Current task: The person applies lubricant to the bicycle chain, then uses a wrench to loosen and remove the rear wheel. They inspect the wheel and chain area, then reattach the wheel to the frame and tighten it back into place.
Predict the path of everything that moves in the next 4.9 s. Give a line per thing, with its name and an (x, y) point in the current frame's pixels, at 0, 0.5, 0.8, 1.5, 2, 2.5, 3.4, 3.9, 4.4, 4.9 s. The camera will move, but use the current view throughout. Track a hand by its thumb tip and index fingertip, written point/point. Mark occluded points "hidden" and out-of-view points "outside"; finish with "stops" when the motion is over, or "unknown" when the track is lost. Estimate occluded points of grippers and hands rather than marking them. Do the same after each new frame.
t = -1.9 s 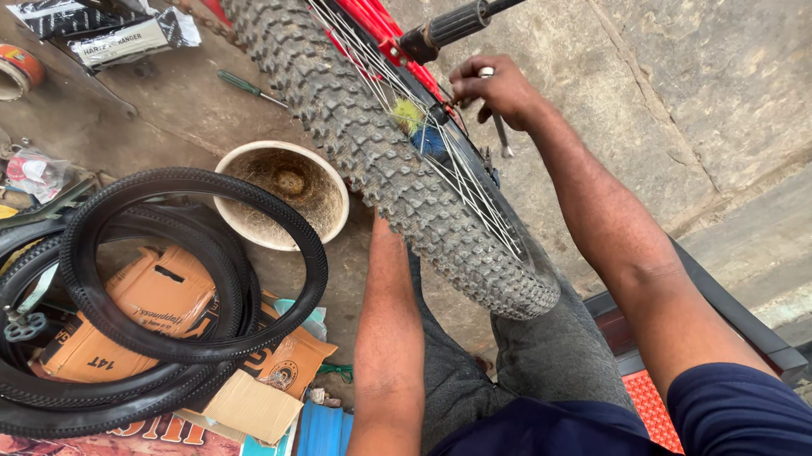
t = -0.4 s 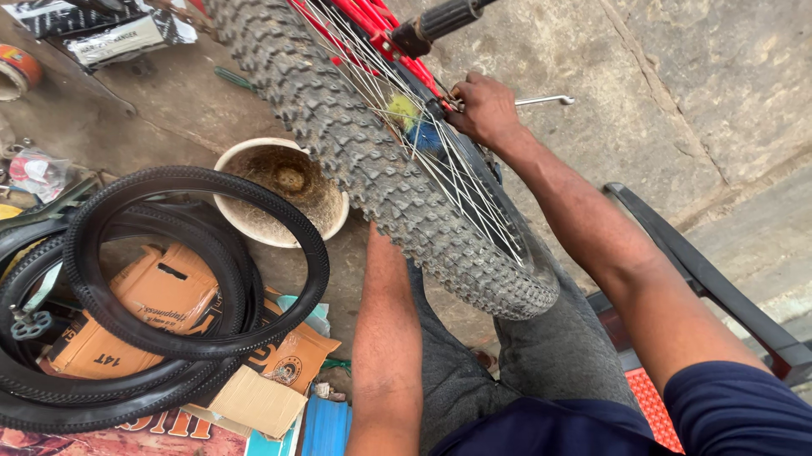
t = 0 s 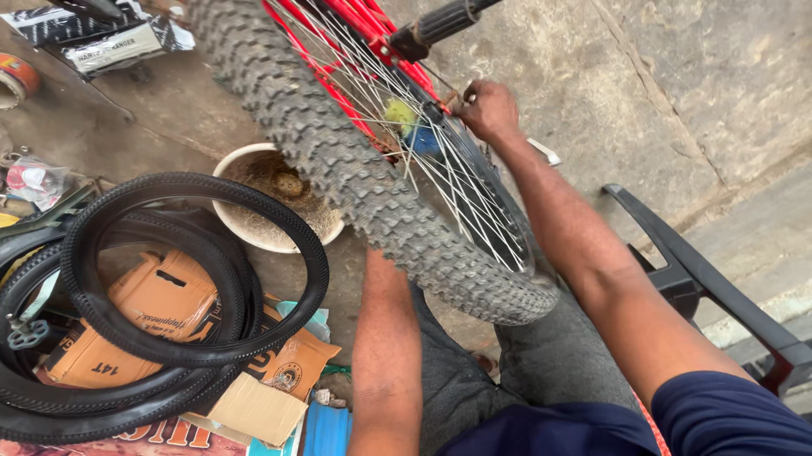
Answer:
knobby rear bicycle wheel: (387, 149) (387, 149) (387, 149) (387, 149) (448, 142) (420, 106) (405, 172) (480, 262) (472, 290) (535, 309)
silver ring wrench: (530, 143) (484, 88) (556, 146) (409, 395) (273, 199) (273, 61) (280, 65) (358, 198) (400, 270) (341, 307)
rusty bicycle chain: hidden hidden hidden (356, 116) (356, 116) (356, 116) (312, 158) (267, 200) (255, 328) (273, 394)
left hand: (391, 172)/(405, 173) (395, 170)/(408, 174) (389, 179)/(394, 184) (385, 384)/(427, 358) (282, 196)/(304, 205) (270, 56)/(295, 57) (292, 68)/(309, 75) (370, 192)/(375, 176) (427, 270)/(406, 260) (354, 308)/(328, 291)
right hand: (455, 106)/(467, 96) (492, 95)/(482, 75) (534, 145)/(537, 132) (385, 420)/(383, 389) (472, 293)/(522, 221) (474, 304)/(511, 214) (491, 428)/(491, 288) outside outside outside

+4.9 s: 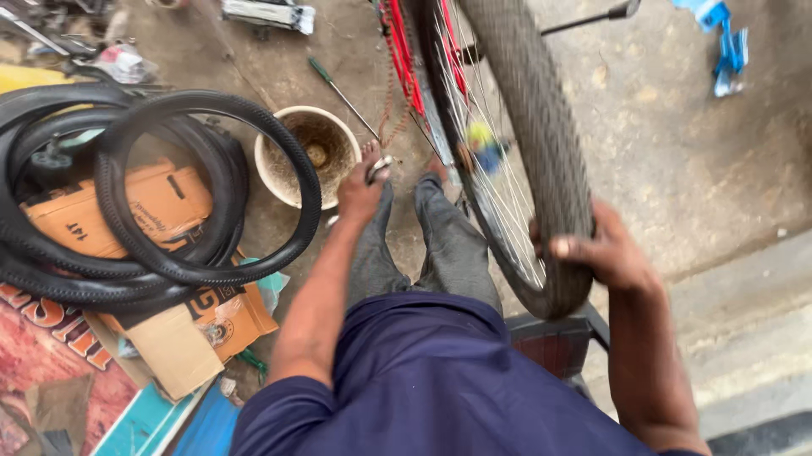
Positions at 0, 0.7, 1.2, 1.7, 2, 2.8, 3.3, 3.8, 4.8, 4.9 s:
knobby rear bicycle wheel: (510, 146) (486, 277) (360, 111) (357, 40) stops
silver ring wrench: (376, 171) (255, 247) (206, 315) (209, 298) (177, 272) (129, 215) outside outside outside outside
rusty bicycle chain: (396, 101) (340, 98) hidden hidden hidden hidden hidden hidden hidden hidden
left hand: (385, 172)/(371, 159) (265, 251)/(258, 256) (219, 314)/(221, 316) (218, 297)/(223, 303) (191, 277)/(196, 282) (134, 206)/(141, 216) outside outside outside outside
right hand: (556, 245)/(542, 212) (489, 347)/(499, 291) (380, 170)/(389, 142) (408, 192)/(420, 177) (427, 222)/(437, 213) (313, 35)/(324, 32) outside outside outside outside

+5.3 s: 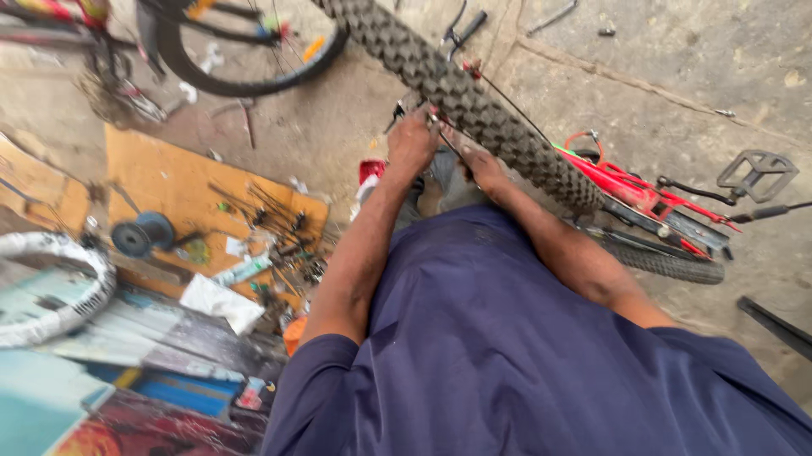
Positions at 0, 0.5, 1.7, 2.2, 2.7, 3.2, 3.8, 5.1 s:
silver ring wrench: (449, 139) (449, 147) (464, 126) (394, 184) (430, 145) (380, 102) (370, 87) (458, 156)
knobby front wheel with orange reflector: (457, 99) (457, 99) (457, 99) (457, 99) (439, 65) (427, 67) (421, 62) (417, 65)
left hand: (440, 126)/(429, 116) (442, 129)/(431, 120) (434, 130)/(435, 125) (456, 147)/(447, 131) (436, 122)/(437, 119) (400, 90)/(378, 96) (390, 104)/(415, 104) (453, 141)/(453, 133)
right hand: (460, 155)/(458, 164) (455, 155)/(461, 176) (470, 164)/(473, 174) (382, 162)/(382, 137) (479, 174)/(498, 89) (482, 163)/(497, 85) (482, 170)/(498, 92) (481, 171)/(500, 91)

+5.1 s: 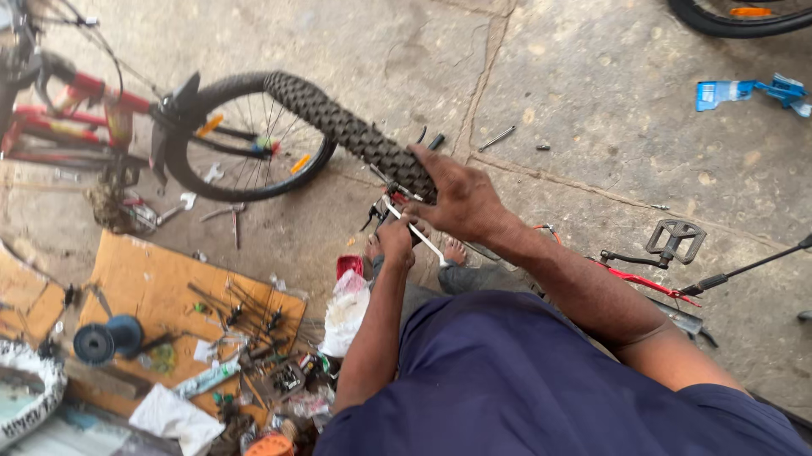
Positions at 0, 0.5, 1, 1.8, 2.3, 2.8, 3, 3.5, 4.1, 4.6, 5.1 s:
silver ring wrench: (414, 231) (395, 238) (359, 258) (463, 165) (449, 162) (453, 173) (454, 173) (458, 178) (453, 185) (444, 191) (389, 123)
knobby front wheel with orange reflector: (374, 155) (376, 156) (392, 173) (392, 173) (392, 173) (392, 173) (392, 173) (392, 173) (387, 181) (406, 203) (399, 172)
left hand: (409, 217)/(408, 211) (371, 220)/(384, 221) (318, 260)/(362, 241) (370, 175)/(379, 182) (373, 188)/(383, 188) (373, 185)/(383, 185) (374, 183)/(384, 184) (372, 179)/(381, 179) (374, 176)/(373, 184) (375, 194)/(378, 198) (381, 178)/(388, 184)
right hand: (407, 210)/(413, 145) (404, 208)/(417, 146) (410, 272)/(410, 262) (483, 184)/(478, 169) (474, 176)/(461, 164) (479, 185)/(481, 186) (476, 183)/(481, 187) (478, 188)/(477, 186) (465, 183)/(461, 180) (449, 182)/(452, 181) (357, 89)/(358, 95)

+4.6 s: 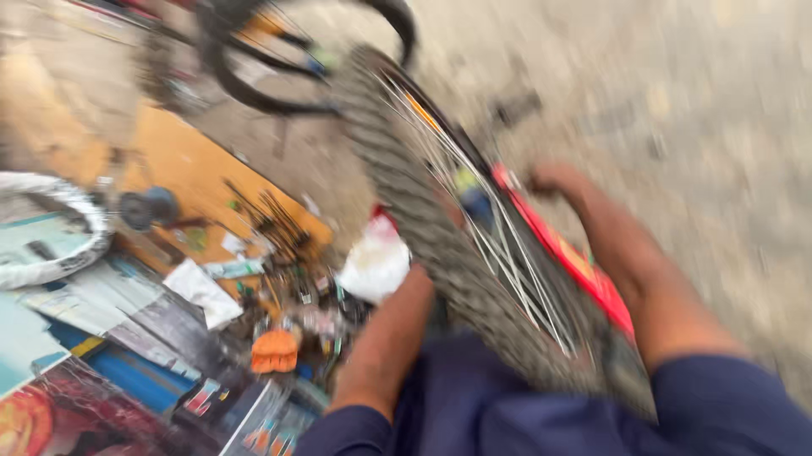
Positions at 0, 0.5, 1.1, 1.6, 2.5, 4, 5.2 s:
silver ring wrench: (518, 181) (485, 107) (507, 140) (519, 160) (549, 211) (551, 169) (549, 135)
knobby front wheel with orange reflector: (469, 215) (476, 194) (476, 199) (475, 202) (470, 198) (474, 202) (503, 207)
left hand: (435, 183)/(437, 184) (448, 165)/(454, 171) (440, 162)/(451, 171) (440, 159)/(450, 173) (441, 162)/(451, 173) (444, 161)/(453, 169) (448, 178)/(454, 189)
right hand: (529, 174)/(533, 171) (456, 45)/(454, 52) (513, 140)/(512, 142) (524, 175)/(515, 174) (536, 139)/(516, 150) (516, 146)/(513, 144) (526, 157)/(525, 153)

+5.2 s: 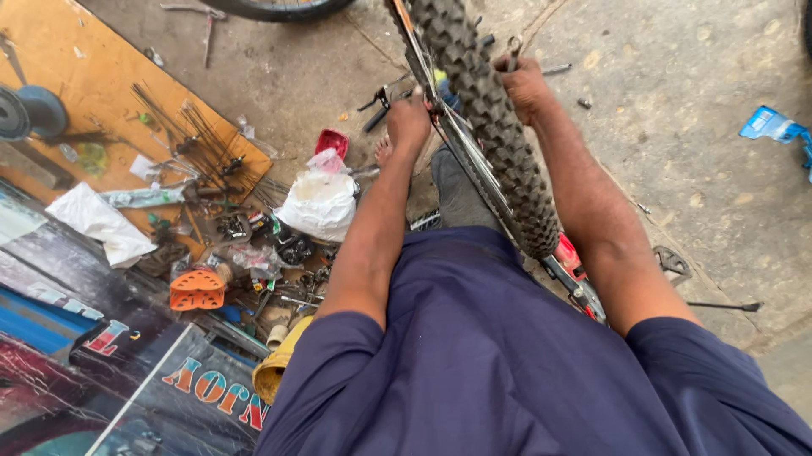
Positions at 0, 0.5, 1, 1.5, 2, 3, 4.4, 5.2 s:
silver ring wrench: (514, 56) (514, 54) (512, 115) (513, 95) (510, 123) (511, 123) (511, 114) (517, 125)
knobby front wheel with orange reflector: (476, 108) (476, 108) (485, 96) (491, 84) (497, 73) (504, 58) (483, 81) (485, 92)
left hand: (417, 90)/(419, 106) (421, 109)/(422, 119) (422, 101)/(426, 113) (418, 92)/(426, 104) (424, 89)/(436, 102) (433, 91)/(438, 101) (424, 102)/(427, 105) (425, 104)/(432, 108)
right hand: (491, 76)/(490, 72) (500, 61)/(495, 68) (502, 56)/(497, 63) (493, 64)/(497, 77) (491, 70)/(490, 73) (500, 65)/(497, 66) stops

